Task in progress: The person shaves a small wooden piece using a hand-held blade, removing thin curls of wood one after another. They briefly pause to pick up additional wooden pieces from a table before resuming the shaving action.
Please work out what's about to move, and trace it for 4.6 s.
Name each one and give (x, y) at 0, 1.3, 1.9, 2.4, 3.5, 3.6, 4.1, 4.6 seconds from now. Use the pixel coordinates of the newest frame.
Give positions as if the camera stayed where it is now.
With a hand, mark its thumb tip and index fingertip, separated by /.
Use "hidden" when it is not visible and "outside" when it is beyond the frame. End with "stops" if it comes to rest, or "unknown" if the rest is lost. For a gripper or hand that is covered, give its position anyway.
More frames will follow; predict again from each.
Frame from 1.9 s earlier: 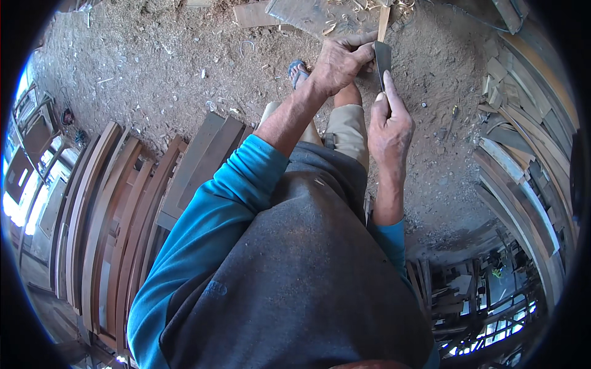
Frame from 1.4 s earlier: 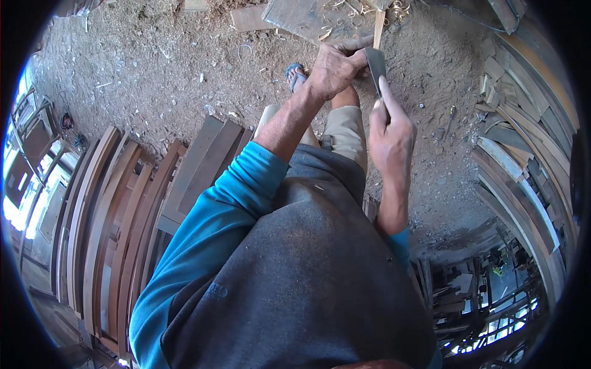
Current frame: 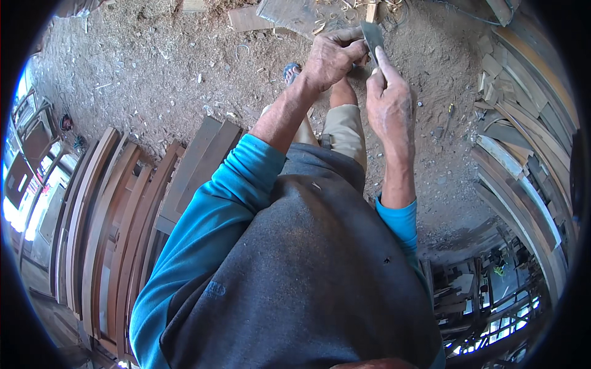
flat metal blade: (375, 43) (390, 44) (371, 32) (376, 47) (396, 28) (384, 37) (375, 52) (381, 21)
thin wooden stick: (370, 20) (370, 28) (362, 34) (369, 25) (364, 30) (365, 30) stops
left hand: (368, 46)/(372, 38) (368, 44)/(372, 31) (359, 38)/(367, 29) (362, 42)/(366, 30) (360, 36)/(366, 21) (361, 37)/(367, 24) (363, 37)/(368, 27) (364, 37)/(369, 28)
right hand: (378, 74)/(377, 58) (395, 70)/(395, 52) (374, 57)/(375, 43) (379, 77)/(381, 55) (397, 54)/(395, 34) (392, 61)/(391, 40) (377, 82)/(377, 61) (379, 51)/(380, 34)

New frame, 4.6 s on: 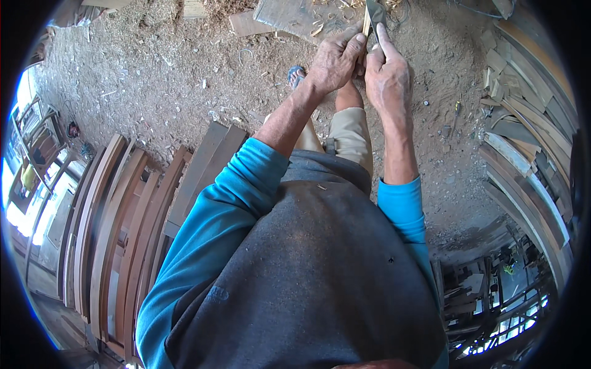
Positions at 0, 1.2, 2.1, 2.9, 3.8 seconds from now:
flat metal blade: (378, 18) (374, 16) (366, 44) (372, 16) (390, 40)
left hand: (361, 36)/(367, 27) (361, 34)/(362, 17) (361, 36)/(363, 27) (360, 35)/(361, 17) (362, 43)/(379, 48)
right hand: (378, 49)/(378, 32) (378, 43)/(379, 27) (376, 71)/(375, 50) (371, 47)/(372, 27) (378, 62)/(376, 68)

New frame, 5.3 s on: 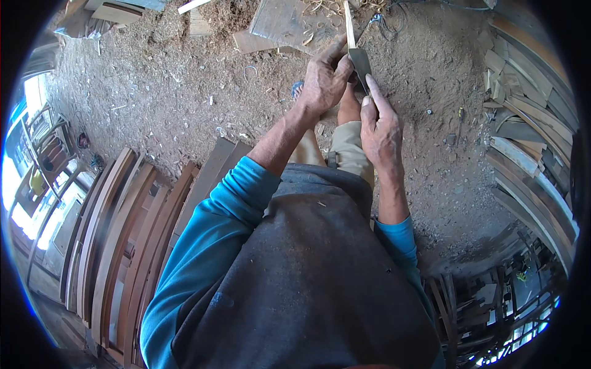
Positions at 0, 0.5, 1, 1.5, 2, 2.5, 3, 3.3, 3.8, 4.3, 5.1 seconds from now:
flat metal blade: (362, 69) (361, 54) (357, 52) (359, 40) (359, 46) (354, 44) (357, 21) (353, 56) (360, 32) (356, 43) (360, 62)
thin wooden stick: (351, 39) (350, 29) (348, 27) (352, 35) (352, 25) (351, 23) (354, 34) (355, 31) (356, 38) (354, 23) (351, 36)
left hand: (350, 58)/(349, 35) (351, 55)/(353, 36) (349, 56)/(349, 44) (348, 54)/(352, 44) (347, 56)/(350, 47) (347, 58)/(350, 47) (349, 53)/(348, 42) (349, 59)/(353, 51) (349, 56)/(352, 45) (348, 56)/(347, 46) (352, 60)/(350, 52)
right hand: (369, 98)/(369, 77) (368, 90)/(366, 70) (366, 82)/(365, 64) (364, 71)/(363, 53) (361, 80)/(362, 63) (358, 75)/(361, 58) (357, 47)/(361, 31) (355, 83)/(359, 63) (360, 59)/(365, 41) (358, 69)/(362, 53) (362, 91)/(366, 70)

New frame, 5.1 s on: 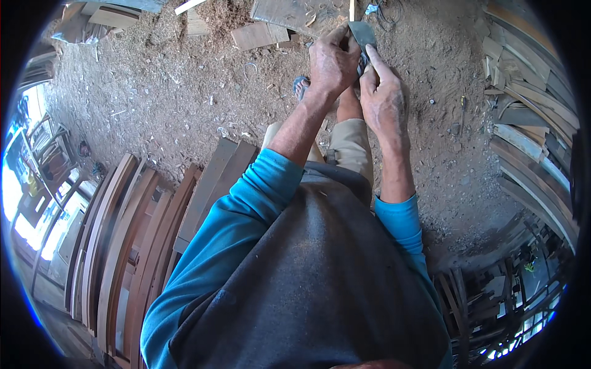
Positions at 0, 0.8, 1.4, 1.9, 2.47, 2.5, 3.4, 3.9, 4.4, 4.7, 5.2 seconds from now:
flat metal blade: (365, 41) (364, 27) (366, 4) (367, 31) (365, 26) (361, 31) (366, 25) (359, 41) (357, 30) (362, 8) (364, 36)
right hand: (369, 68)/(370, 49) (365, 55)/(367, 37) (365, 24)/(368, 10) (367, 60)/(370, 39) (369, 49)/(369, 31) (366, 54)/(367, 36) (372, 51)/(370, 31) (366, 70)/(364, 49) (358, 60)/(360, 39) (358, 32)/(361, 18) (372, 62)/(373, 43)

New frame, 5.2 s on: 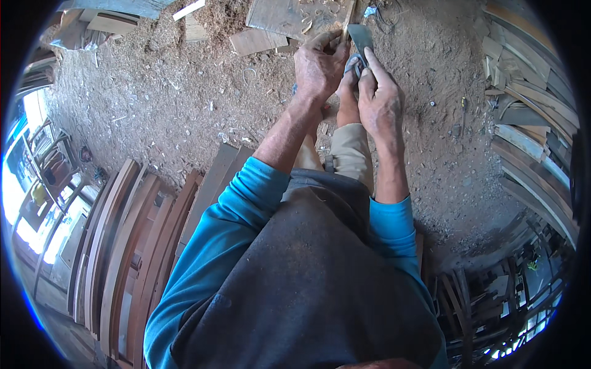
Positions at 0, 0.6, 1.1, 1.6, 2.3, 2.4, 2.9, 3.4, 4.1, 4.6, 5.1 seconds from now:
flat metal blade: (362, 42) (355, 45) (351, 35) (354, 42) (355, 26) (353, 25) (363, 29) (369, 9) (367, 9) (357, 34) (365, 14)
thin wooden stick: (348, 22) (350, 22) (346, 16) (346, 18) (345, 22) (344, 23) (353, 26) (353, 25) (354, 22) (356, 13) (352, 25)
right hand: (370, 69)/(371, 49) (359, 76)/(357, 53) (356, 64)/(357, 44) (359, 74)/(358, 52) (354, 54)/(357, 35) (352, 54)/(357, 34) (363, 59)/(365, 40) (372, 28)/(373, 12) (368, 35)/(369, 20) (359, 65)/(361, 43) (372, 43)/(371, 26)

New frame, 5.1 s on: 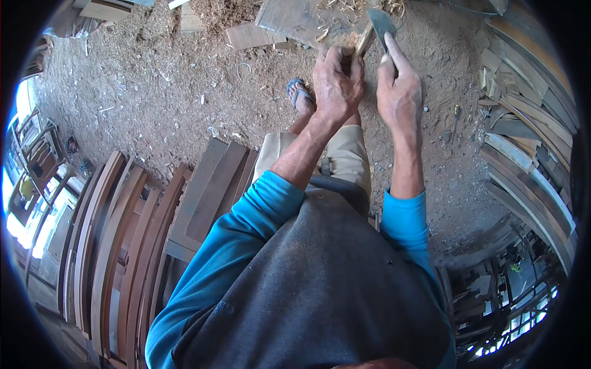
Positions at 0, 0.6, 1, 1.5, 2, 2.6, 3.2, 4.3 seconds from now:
flat metal blade: (383, 29) (370, 45) (376, 40) (369, 56) (371, 34) (371, 27) (369, 42) (365, 44)
thin wooden stick: (367, 37) (375, 22) (362, 37) (366, 29) (362, 40) (362, 42) (362, 48) (366, 22)
right hand: (387, 60)/(387, 41) (371, 77)/(373, 57) (382, 71)/(382, 50) (372, 86)/(373, 64) (374, 66)/(375, 45) (374, 57)/(374, 41) (371, 71)/(374, 52) (367, 72)/(370, 55)

